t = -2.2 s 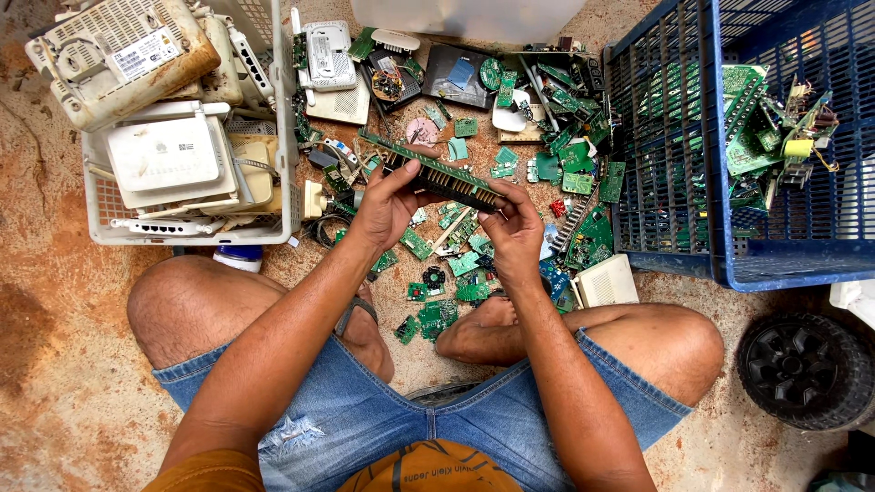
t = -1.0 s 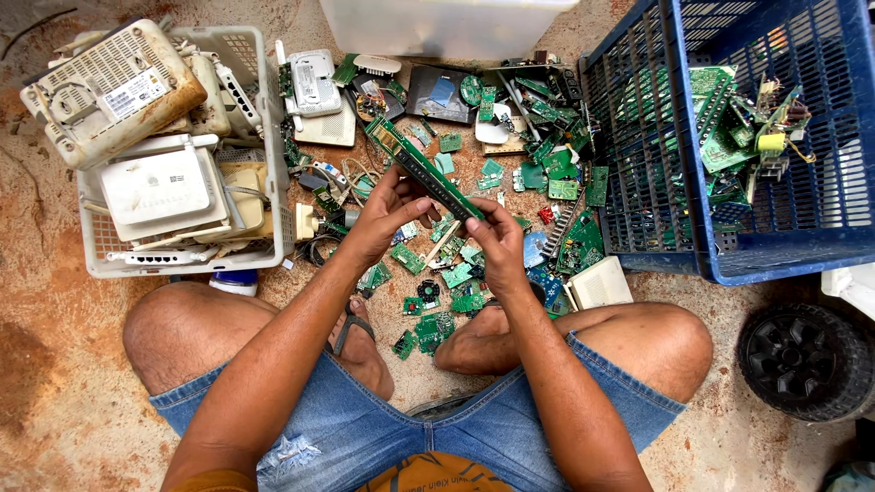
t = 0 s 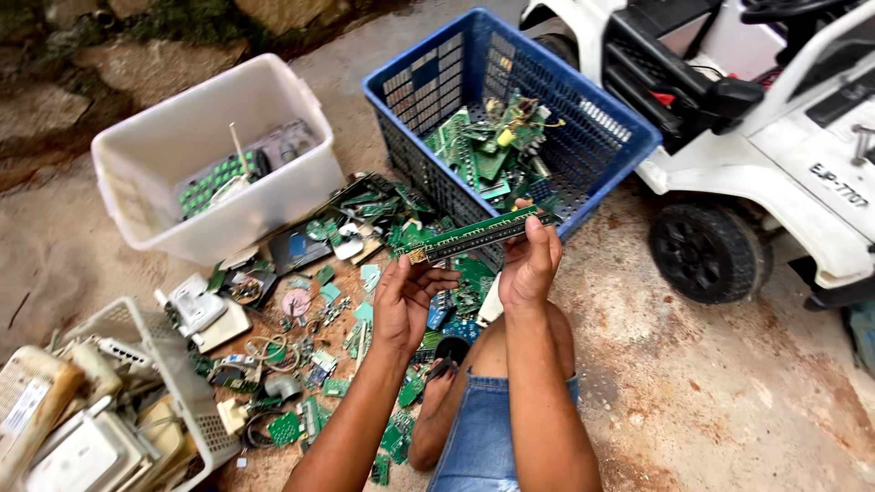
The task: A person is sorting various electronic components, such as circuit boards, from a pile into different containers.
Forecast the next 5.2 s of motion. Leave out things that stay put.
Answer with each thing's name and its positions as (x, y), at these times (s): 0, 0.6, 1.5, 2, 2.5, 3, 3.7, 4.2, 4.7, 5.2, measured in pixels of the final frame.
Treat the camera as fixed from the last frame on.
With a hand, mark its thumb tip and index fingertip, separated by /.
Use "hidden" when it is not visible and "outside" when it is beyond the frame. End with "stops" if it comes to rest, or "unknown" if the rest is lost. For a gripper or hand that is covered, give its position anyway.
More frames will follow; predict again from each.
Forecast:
long green circuit board with black slot: (476, 235) (496, 225) (491, 137) (489, 151) stops
left hand: (403, 261)/(418, 269) (428, 233)/(447, 240) (370, 403)/(384, 406) (377, 399)/(388, 401) (373, 394)/(384, 394) (347, 371)/(363, 365) (273, 384)/(284, 382) (286, 384)/(297, 379) (297, 374)/(308, 367) (299, 378)/(309, 377)
right hand: (532, 219)/(522, 203) (553, 217)/(544, 203) (529, 136)/(523, 143) (516, 149)/(530, 148) (506, 159)/(523, 149) (459, 190)/(475, 171) (277, 372)/(274, 343) (278, 376)/(269, 352) (295, 362)/(289, 346) (297, 374)/(292, 362)

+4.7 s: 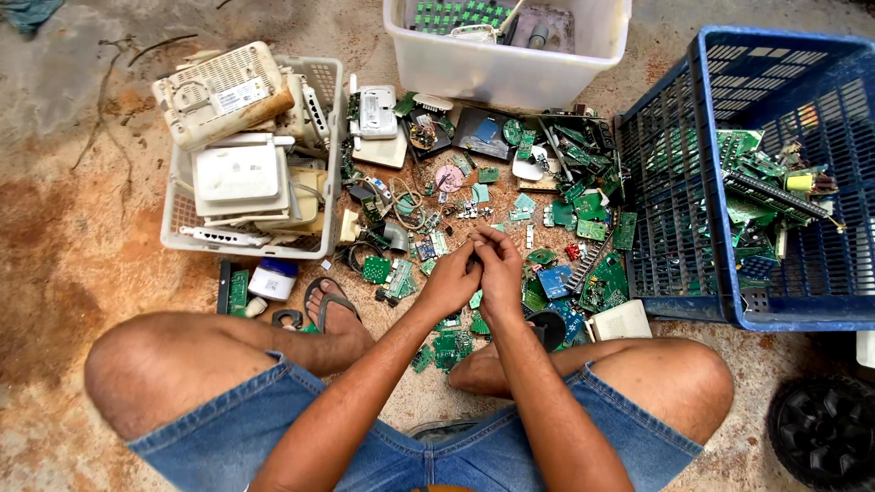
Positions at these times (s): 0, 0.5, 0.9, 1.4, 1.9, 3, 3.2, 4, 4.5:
small green circuit board with white connector: (399, 279) (399, 279) (399, 279) (399, 279) (399, 279) (399, 279) (405, 271) (458, 192) (447, 230)
left hand: (478, 258)/(486, 259) (441, 251)/(445, 256) (434, 275)/(432, 269) (439, 286)/(440, 290) (441, 291)/(440, 293) (400, 291)/(389, 275) (398, 288)/(394, 279) (450, 196)/(449, 181) (432, 230)/(438, 212)
right hand: (475, 245)/(479, 227) (436, 246)/(436, 232) (436, 263)/(432, 248) (435, 275)/(433, 260) (436, 280)/(431, 265) (435, 275)/(434, 261) (435, 275)/(434, 262) (478, 202)/(479, 180) (472, 249)/(476, 218)

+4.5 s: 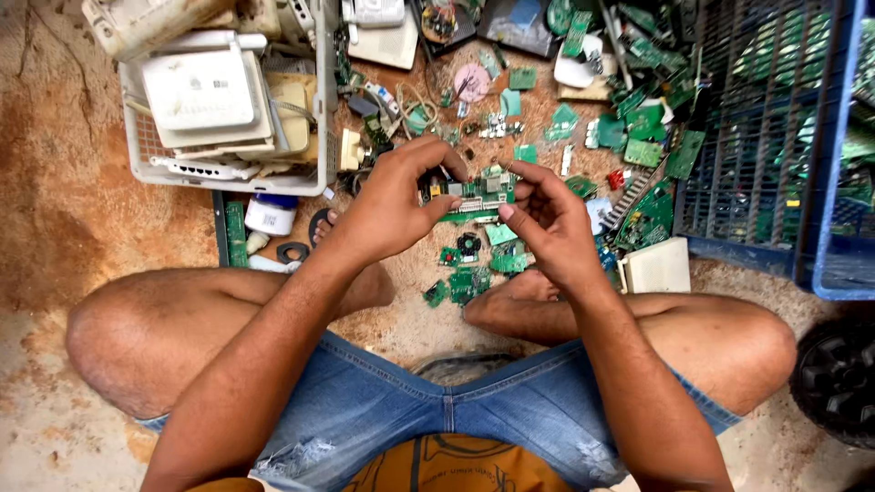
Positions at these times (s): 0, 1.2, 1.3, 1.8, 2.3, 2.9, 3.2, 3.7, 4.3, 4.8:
small green circuit board with white connector: (476, 197) (500, 205) (500, 206) (509, 213) (512, 209) (510, 190) (507, 189) (503, 196) (485, 169) (479, 173)
left hand: (456, 195)/(465, 172) (476, 207)/(486, 178) (477, 207)/(486, 178) (484, 206)/(498, 182) (501, 238)/(515, 196) (491, 204)/(509, 177) (489, 192)/(512, 169) (485, 193)/(500, 178) (479, 176)/(479, 165) (470, 158)/(472, 153)
right hand: (506, 209)/(513, 166) (535, 210)/(536, 162) (534, 210)/(535, 163) (514, 236)/(526, 180) (517, 225)/(528, 176) (517, 202)/(524, 182) (514, 204)/(523, 190) (518, 201)/(521, 189) (519, 200)/(525, 170) (509, 201)/(520, 180)

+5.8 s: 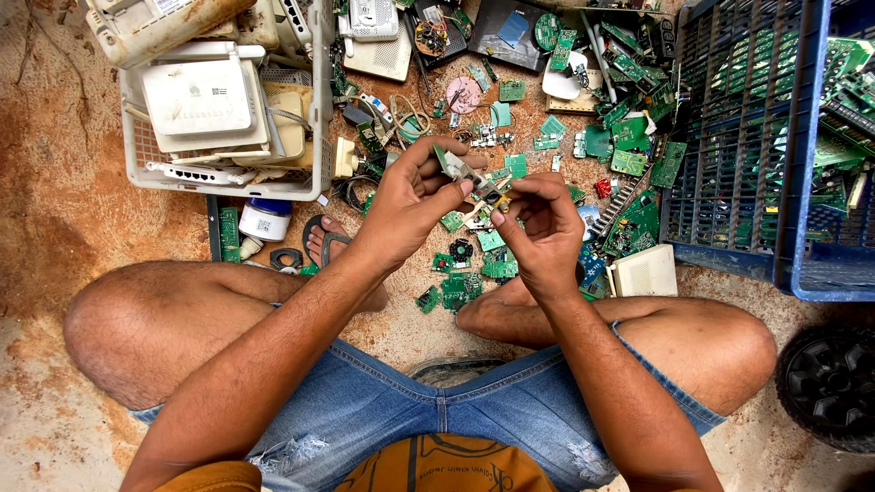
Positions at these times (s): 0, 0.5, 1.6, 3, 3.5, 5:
small green circuit board with white connector: (468, 178) (480, 176) (484, 170) (672, 177) outside (804, 180)
left hand: (471, 184)/(466, 149) (467, 206)/(477, 136) (456, 185)/(465, 147) (658, 200)/(652, 195) outside (551, 294)/(552, 293)
right hand: (496, 209)/(516, 185) (502, 202)/(516, 178) (510, 199)/(544, 159) (683, 205)/(758, 160) outside (779, 184)/(808, 189)

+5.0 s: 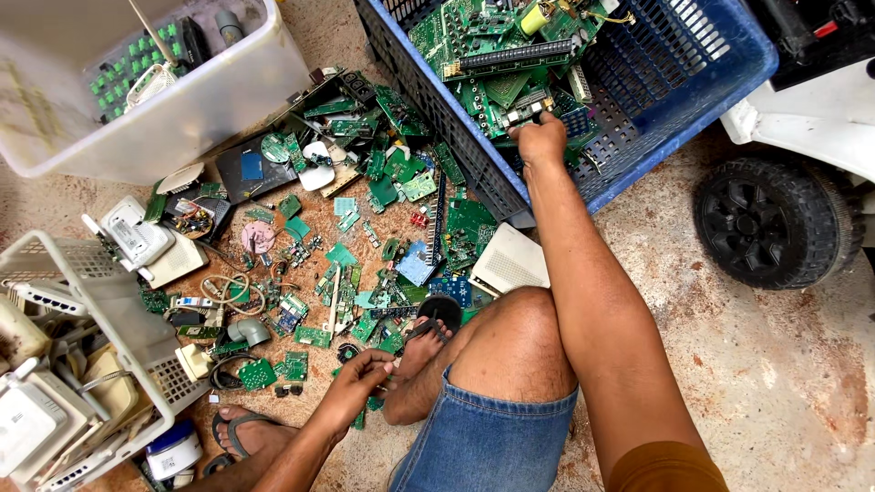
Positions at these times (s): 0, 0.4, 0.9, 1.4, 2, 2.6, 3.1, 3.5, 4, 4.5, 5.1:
coiled beige cable: (232, 294) (232, 294) (232, 294) (232, 294) (232, 294) (232, 294) (232, 294) (245, 287) (213, 285) (180, 348) (214, 382)
left hand: (389, 369)/(396, 364) (341, 387)/(351, 376) (140, 416)/(156, 379) (65, 467)/(64, 442) outside outside outside outside outside (140, 407)/(73, 368) (164, 410)/(181, 413)
right hand: (510, 133)/(544, 113) (508, 136)/(537, 110) (259, 364)/(242, 310) (197, 459)/(169, 425) (223, 438)/(207, 409) (270, 397)/(252, 373) (236, 332)/(221, 305) (271, 318)/(256, 307) (215, 293)/(213, 281) (168, 364)/(168, 356) (199, 374)/(190, 359)

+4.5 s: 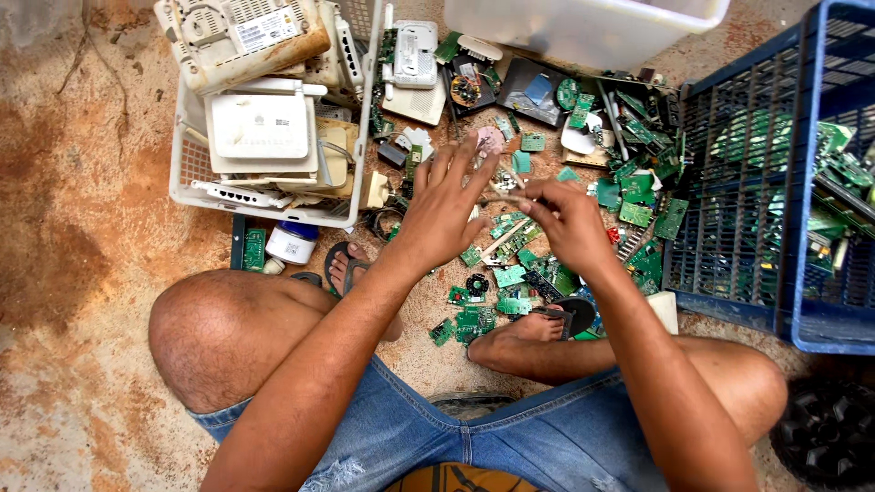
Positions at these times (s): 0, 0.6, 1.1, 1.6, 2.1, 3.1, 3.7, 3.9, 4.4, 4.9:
coiled beige cable: (503, 195) (526, 243) (508, 183) (523, 193) (512, 231) (584, 82) outside outside hidden hidden
left hand: (485, 219)/(495, 155) (518, 240)/(516, 251) (492, 188)/(496, 201) (516, 216)/(510, 217) (509, 242)/(502, 245) (562, 133)/(549, 123) (484, 138)/(494, 115) (486, 151)/(493, 138) (461, 141)/(463, 135) (461, 160)/(467, 157)
right hand: (520, 206)/(517, 199) (566, 238)/(555, 220) (509, 276)/(531, 207) (521, 238)/(516, 225) (504, 262)/(506, 228) (560, 101)/(557, 105) outside outside outside (523, 40)/(533, 14)

